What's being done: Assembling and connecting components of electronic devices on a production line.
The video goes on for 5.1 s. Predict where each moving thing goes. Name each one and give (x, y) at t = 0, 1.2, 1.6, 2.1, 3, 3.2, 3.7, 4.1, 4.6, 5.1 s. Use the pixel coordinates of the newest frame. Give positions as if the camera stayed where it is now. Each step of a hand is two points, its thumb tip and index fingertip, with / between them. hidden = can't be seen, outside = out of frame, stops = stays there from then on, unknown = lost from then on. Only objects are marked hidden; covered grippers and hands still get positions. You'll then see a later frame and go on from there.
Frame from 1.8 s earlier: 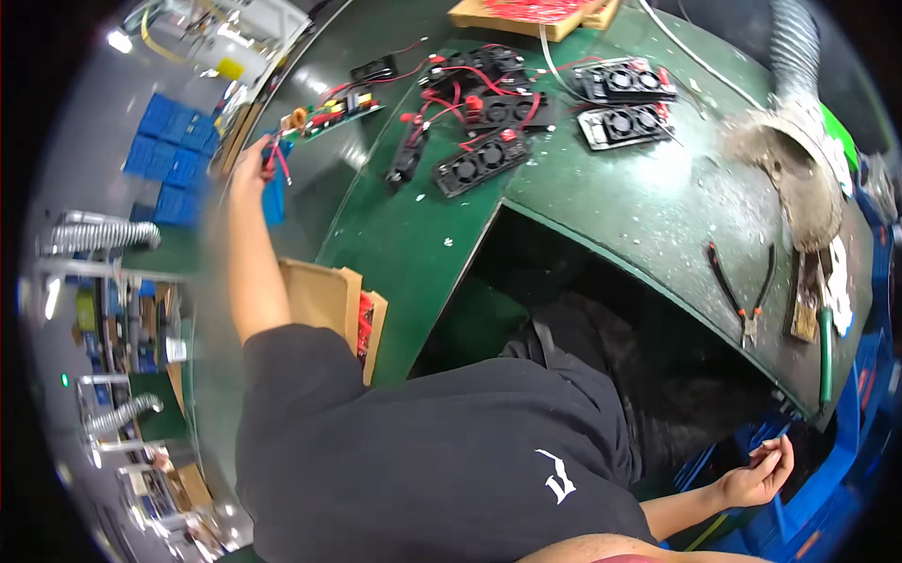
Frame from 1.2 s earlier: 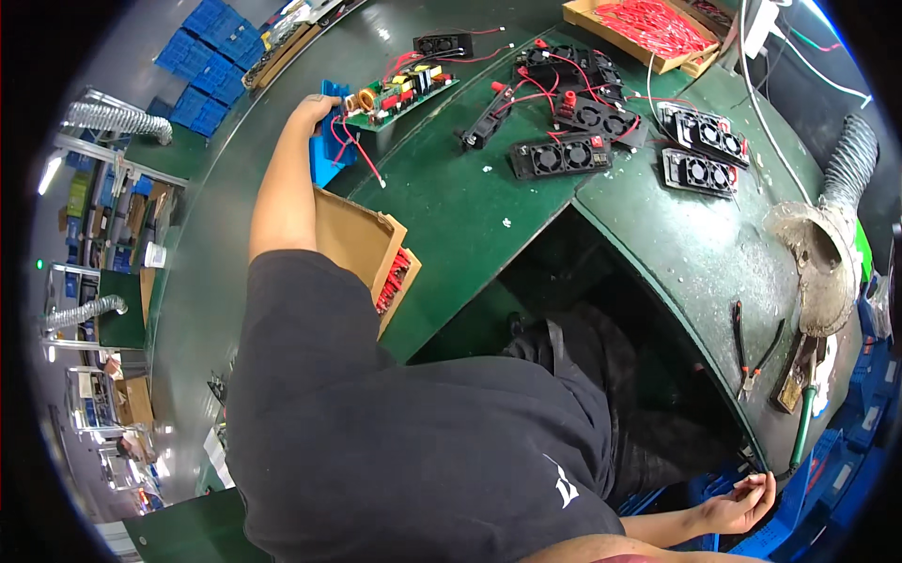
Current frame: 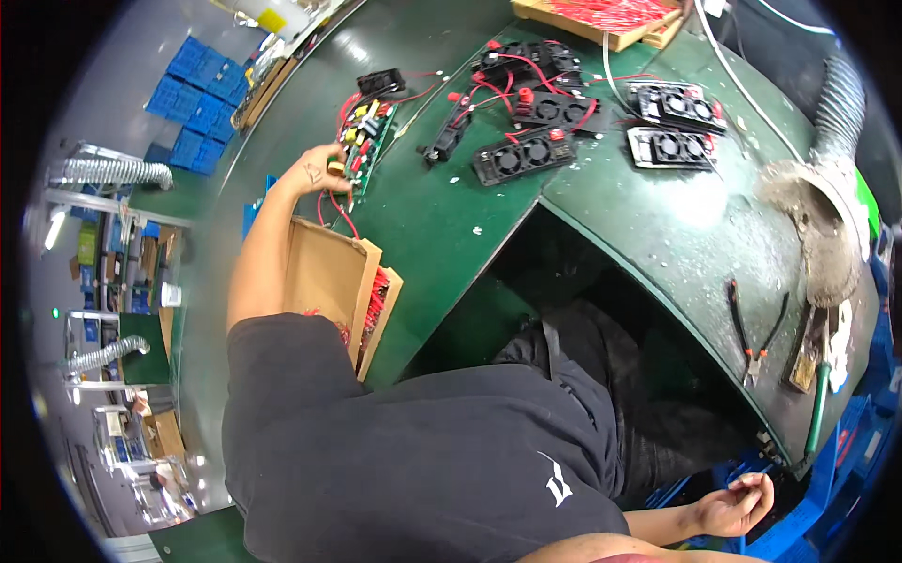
green circuit board with red wires and attached fan panel: (362, 144) (683, 205) (698, 183) (691, 202) stops
black panel with power sockets: hidden hidden hidden hidden hidden hidden hidden hidden (777, 530) (713, 556)
left hand: (347, 183)/(338, 167) (652, 255)/(666, 232) (673, 224)/(687, 198) (611, 267)/(649, 254) (597, 222)/(607, 213) (586, 219)/(599, 208) (589, 275)/(602, 265) (602, 298)/(616, 283) (692, 212)/(748, 210) (665, 185)/(714, 224)
right hand: (760, 491)/(766, 475) (717, 516)/(726, 507) (718, 515)/(727, 502) (743, 531)/(754, 528) (756, 470)/(765, 467) (768, 473)/(775, 465) (777, 465)/(775, 467) (766, 463)/(761, 469) (775, 524)/(760, 529) (703, 556)/(700, 552)

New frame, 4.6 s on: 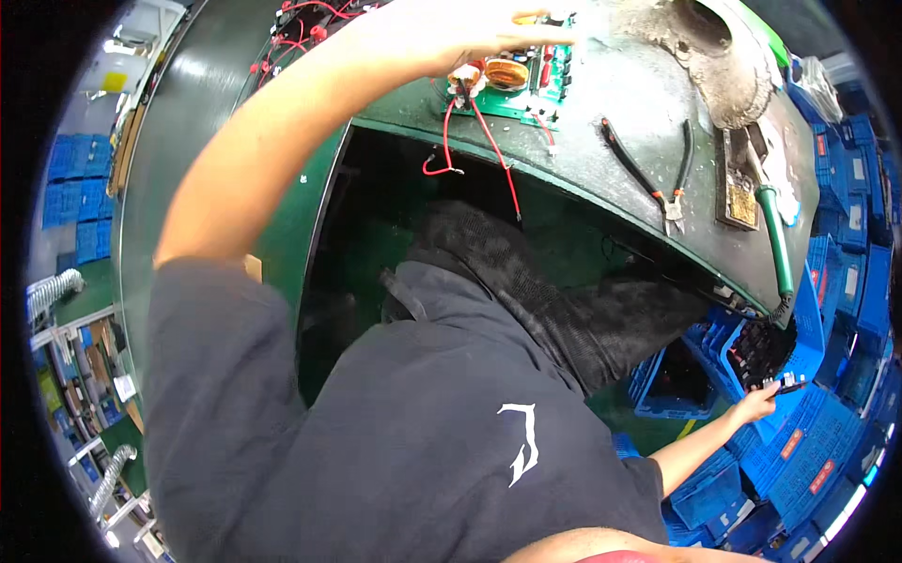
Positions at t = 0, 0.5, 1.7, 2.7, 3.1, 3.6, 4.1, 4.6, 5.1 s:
green circuit board with red wires and attached fan panel: (524, 68) (517, 57) outside outside (393, 63) (395, 50) (397, 62) stops
black panel with power sockets: (782, 386) (723, 430) (685, 366) (688, 334) (686, 290) (651, 168) (669, 205) (675, 204) (658, 191)
left hand: (519, 62)/(587, 34) (492, 54)/(562, 71) unknown
right hand: (777, 381)/(763, 388) (712, 433)/(707, 429) (663, 374)/(685, 374) (665, 347)/(696, 336) (655, 321)/(700, 281) (640, 195)/(649, 151) (649, 235)/(682, 189) (659, 229)/(685, 189) (649, 219)/(672, 172)

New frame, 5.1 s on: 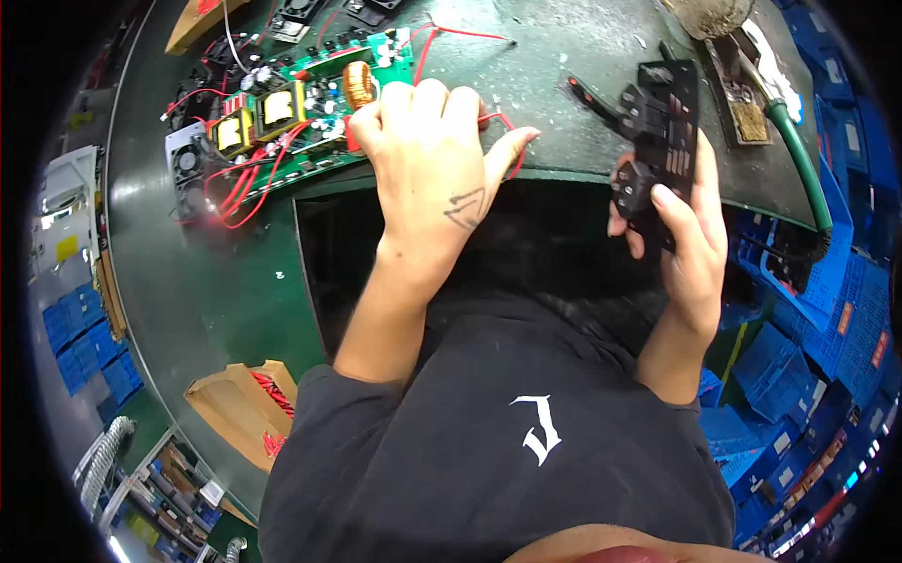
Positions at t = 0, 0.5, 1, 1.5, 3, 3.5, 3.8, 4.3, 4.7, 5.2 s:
black panel with power sockets: (660, 148) (596, 105) (569, 73) (577, 154) (548, 98) (542, 87) (519, 55) (525, 57) (532, 57) (526, 62)
left hand: (512, 130)/(474, 116) (469, 136)/(495, 119) (514, 145)/(495, 105) (497, 143)/(508, 101) (501, 143)/(493, 137) (506, 141)/(501, 134) (490, 140)/(491, 137) (424, 124)/(412, 118) (422, 102)/(430, 92) (385, 83)/(404, 75)
right hand: (661, 188)/(666, 116) (596, 139)/(606, 62) (548, 115)/(540, 64) (762, 133)/(547, 87) (545, 92)/(538, 8) (545, 89)/(554, 14) (523, 108)/(543, 25) (514, 109)/(557, 10) (516, 107)/(566, 9) (498, 110)/(565, 17)

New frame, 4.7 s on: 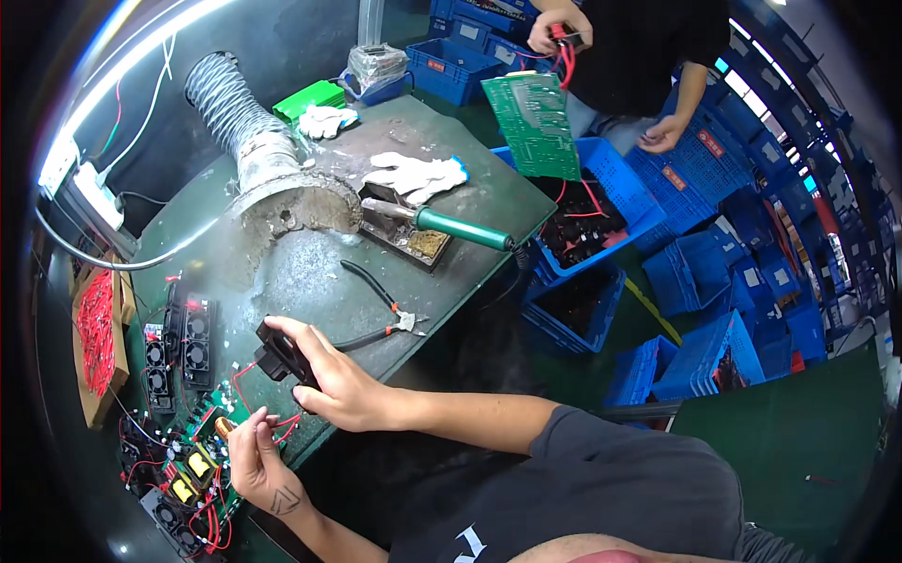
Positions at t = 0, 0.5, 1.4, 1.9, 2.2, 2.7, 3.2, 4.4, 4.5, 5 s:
black panel with power sockets: (285, 358) (284, 365) (301, 379) (301, 379) (301, 379) (301, 379) (294, 368) (290, 383) (290, 386) (294, 377)
left hand: (262, 422)/(262, 412) (238, 420)/(244, 407) (231, 422)/(237, 412) (235, 422)/(243, 415) (239, 425)/(245, 415) (270, 416)/(273, 401) (270, 421)/(273, 402) (271, 417)/(265, 415) (276, 422)/(270, 421) (271, 412)/(262, 412)
right hand: (303, 390)/(275, 315) (296, 400)/(278, 322) (547, 202)/(543, 183) (528, 188)/(534, 183) (552, 172)/(550, 165) (413, 391)/(398, 359) (318, 377)/(323, 359) (288, 375)/(262, 348) (288, 380)/(258, 349) (305, 376)/(269, 338)

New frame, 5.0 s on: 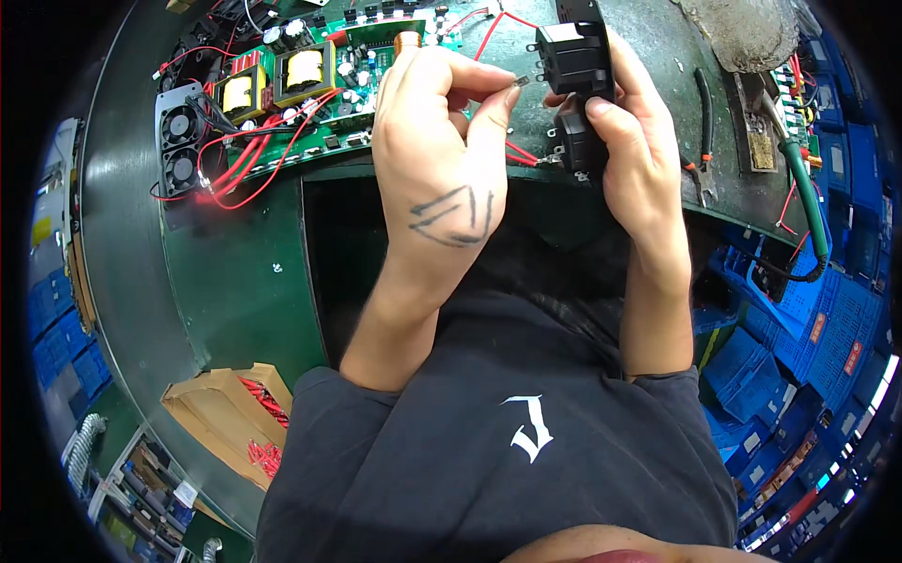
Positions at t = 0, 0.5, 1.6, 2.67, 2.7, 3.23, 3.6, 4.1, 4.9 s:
black panel with power sockets: (581, 91) (583, 95) (468, 98) (448, 100) (447, 100) (467, 95) stops
green-handled soldering iron: (792, 152) (792, 152) (795, 161) (780, 159) (780, 159) (775, 160) (773, 163) (780, 168) (756, 130)
left hand: (503, 90)/(496, 80) (500, 99)/(496, 91) (415, 84)/(414, 78) (406, 86)/(403, 82) (405, 87)/(404, 82) (417, 76)/(419, 67) (419, 74)/(420, 67) stops
right hand: (592, 105)/(580, 31) (589, 102)/outside (806, 225)/(829, 209) (788, 227)/(807, 199) (787, 227)/(807, 197) (783, 228)/(801, 199) (778, 230)/(795, 205) (779, 239)/(799, 214) (759, 193)/(775, 166)

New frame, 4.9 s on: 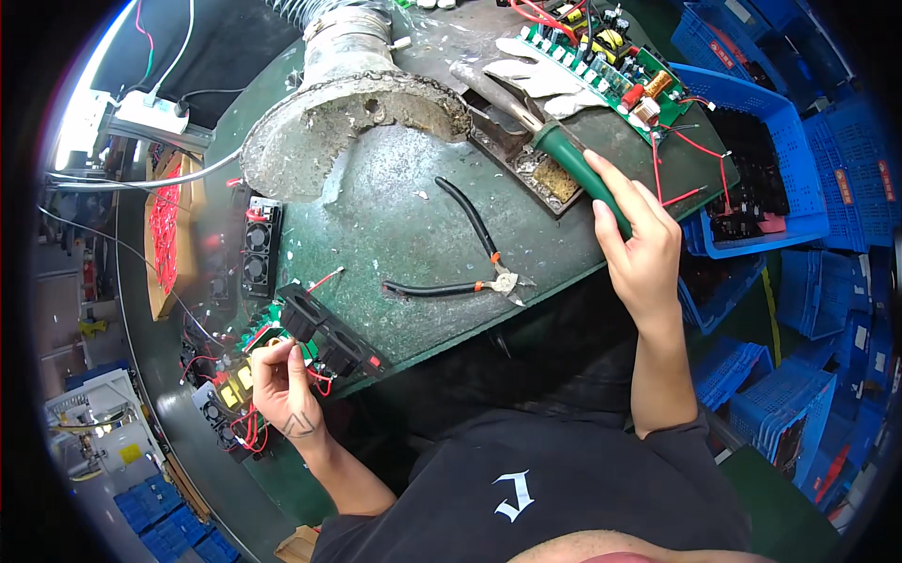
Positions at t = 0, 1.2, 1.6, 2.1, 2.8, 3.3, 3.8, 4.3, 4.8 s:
black panel with power sockets: (328, 335) (357, 333) (388, 317) (378, 312) (378, 314) (386, 308) (382, 315) (361, 341) (383, 325)
green-handled soldering iron: (557, 142) (535, 171) stops
left hand: (293, 347)/(290, 345) (325, 344)/(315, 341) (285, 324)/(265, 318) (270, 347)/(266, 332) (356, 373)/(335, 361) (355, 363)/(334, 360) (340, 359)/(328, 358) (345, 357)/(335, 354) (344, 356)/(333, 349)
right hand: (603, 208)/(598, 161) (362, 351)/(344, 292) (380, 330)/(374, 258) (369, 327)/(363, 260) (371, 312)/(363, 293) (367, 309)/(361, 266) (369, 321)/(365, 276) (375, 347)/(345, 307) (365, 323)/(358, 277)

